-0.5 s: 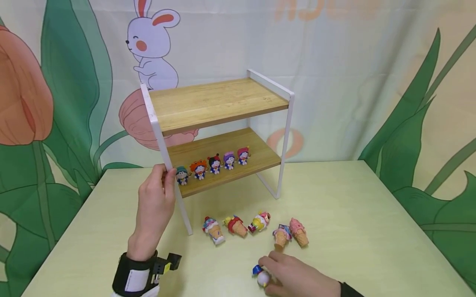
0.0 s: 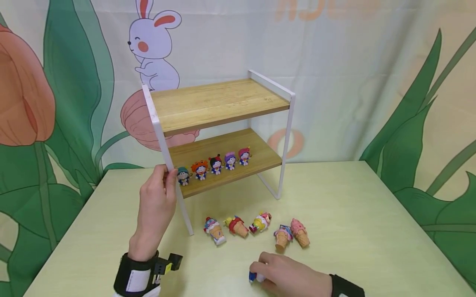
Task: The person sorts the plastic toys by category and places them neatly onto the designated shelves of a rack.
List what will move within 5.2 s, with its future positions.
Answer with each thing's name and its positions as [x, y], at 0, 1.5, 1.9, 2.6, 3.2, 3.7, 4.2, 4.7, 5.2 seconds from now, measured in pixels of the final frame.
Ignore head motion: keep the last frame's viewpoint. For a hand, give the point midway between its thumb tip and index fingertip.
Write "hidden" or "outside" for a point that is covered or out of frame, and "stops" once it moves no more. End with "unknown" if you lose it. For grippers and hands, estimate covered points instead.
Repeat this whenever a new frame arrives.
white-haired blue cat figurine: [257, 276] [266, 166] [270, 150] [269, 148] [264, 151] [261, 152] stops
right hand: [249, 266] [257, 165] [259, 149] [256, 147] [253, 148] [250, 149] stops

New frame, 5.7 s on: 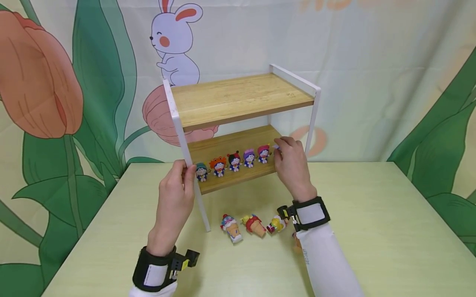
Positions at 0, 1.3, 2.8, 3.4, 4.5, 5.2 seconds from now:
right hand: [266, 146] [267, 142] [276, 170] [273, 180] [272, 187] [271, 205]

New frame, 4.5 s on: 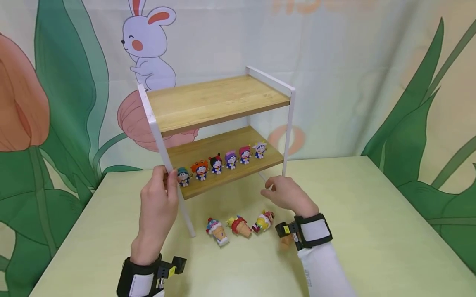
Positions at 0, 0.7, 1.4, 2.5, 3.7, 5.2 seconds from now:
pink bear ice cream toy with yellow cone: [263, 222] [263, 222] [262, 224] [265, 217] [270, 197] [249, 148]
right hand: [255, 186] [255, 203] [252, 210] [251, 205] [254, 189] [238, 139]

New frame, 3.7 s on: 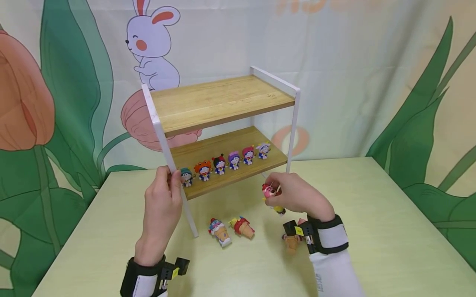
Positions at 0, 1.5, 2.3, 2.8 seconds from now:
pink bear ice cream toy with yellow cone: [273, 198] [253, 149] [178, 98] [173, 95]
right hand: [257, 190] [241, 140] [172, 95] [166, 92]

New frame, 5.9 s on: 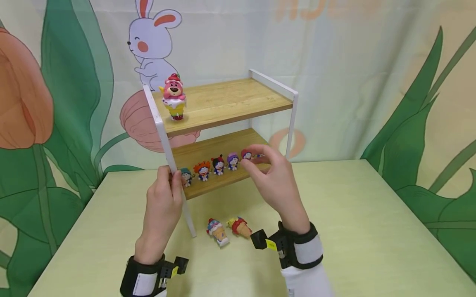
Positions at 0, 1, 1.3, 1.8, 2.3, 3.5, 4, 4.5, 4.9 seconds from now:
blue fish ice cream toy with red hat: [218, 233] [218, 233] [218, 233] [218, 233] [218, 231] [217, 228] [223, 218] [230, 213] [231, 210]
right hand: [238, 155] [215, 192] [210, 201] [204, 212] [209, 211] [210, 218] [215, 207] [221, 200] [221, 199]

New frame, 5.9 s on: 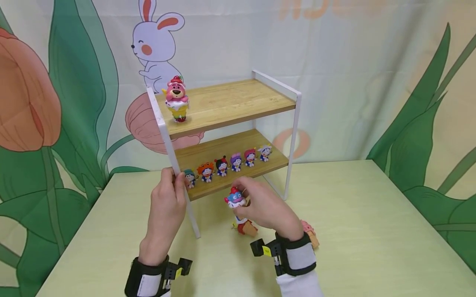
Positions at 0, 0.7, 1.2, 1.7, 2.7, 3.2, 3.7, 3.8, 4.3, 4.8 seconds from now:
blue fish ice cream toy with red hat: [238, 204] [239, 203] [242, 198] [250, 171] [217, 92] [208, 90] [205, 94] stops
right hand: [228, 194] [229, 192] [232, 187] [241, 165] [209, 88] [200, 88] [197, 91] stops

